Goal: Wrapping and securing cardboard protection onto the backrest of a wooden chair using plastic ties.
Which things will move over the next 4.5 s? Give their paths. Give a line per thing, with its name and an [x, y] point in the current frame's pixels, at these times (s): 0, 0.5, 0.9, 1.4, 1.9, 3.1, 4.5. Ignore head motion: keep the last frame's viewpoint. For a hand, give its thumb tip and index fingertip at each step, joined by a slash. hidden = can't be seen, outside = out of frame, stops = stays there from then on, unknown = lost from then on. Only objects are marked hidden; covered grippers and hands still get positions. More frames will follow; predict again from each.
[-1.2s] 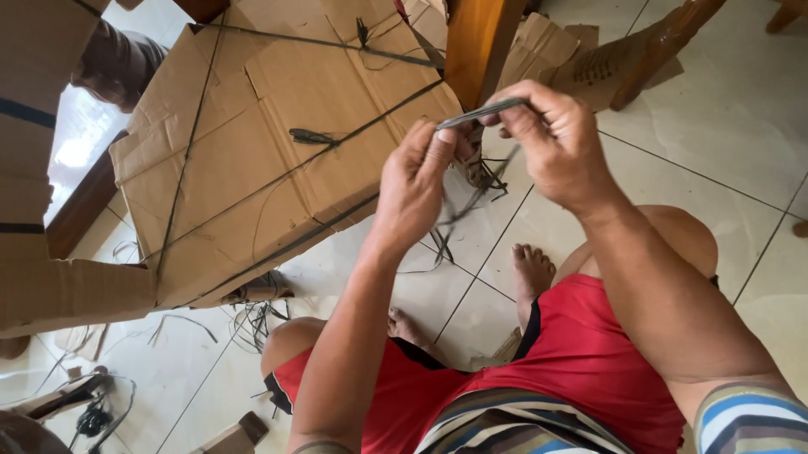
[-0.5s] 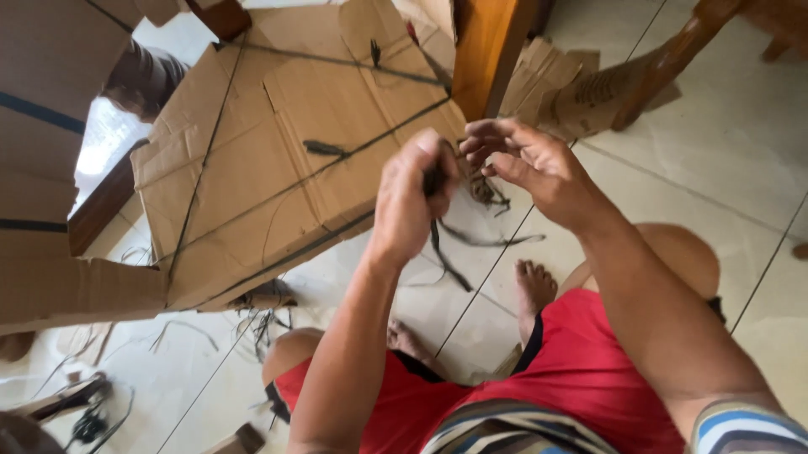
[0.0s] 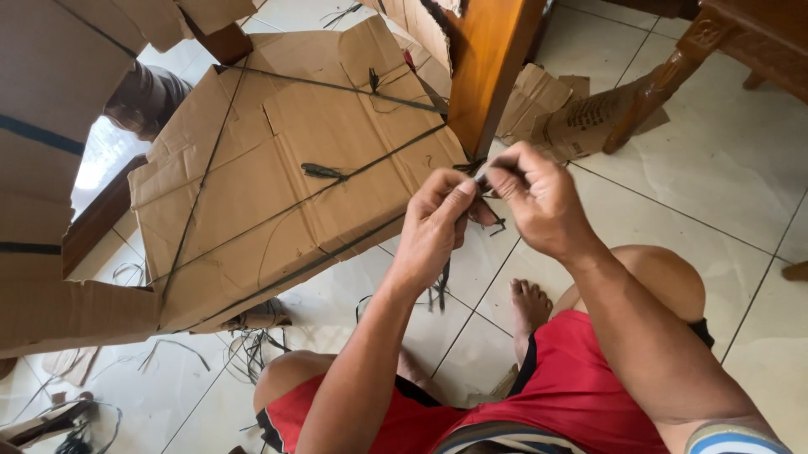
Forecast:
folded black plastic tie: [480, 184] [492, 169] [479, 137] [450, 64] [451, 14] [439, 19] outside
left hand: [467, 181]/[478, 191] [478, 189]/[486, 196] [464, 173]/[482, 183] [443, 80]/[451, 106] [451, 10]/[453, 61] outside/[461, 14] [434, 24]/[408, 31]
right hand: [487, 173]/[486, 171] [540, 120]/[533, 124] [480, 120]/[458, 157] [477, 131]/[451, 137] [486, 149]/[466, 156] outside outside

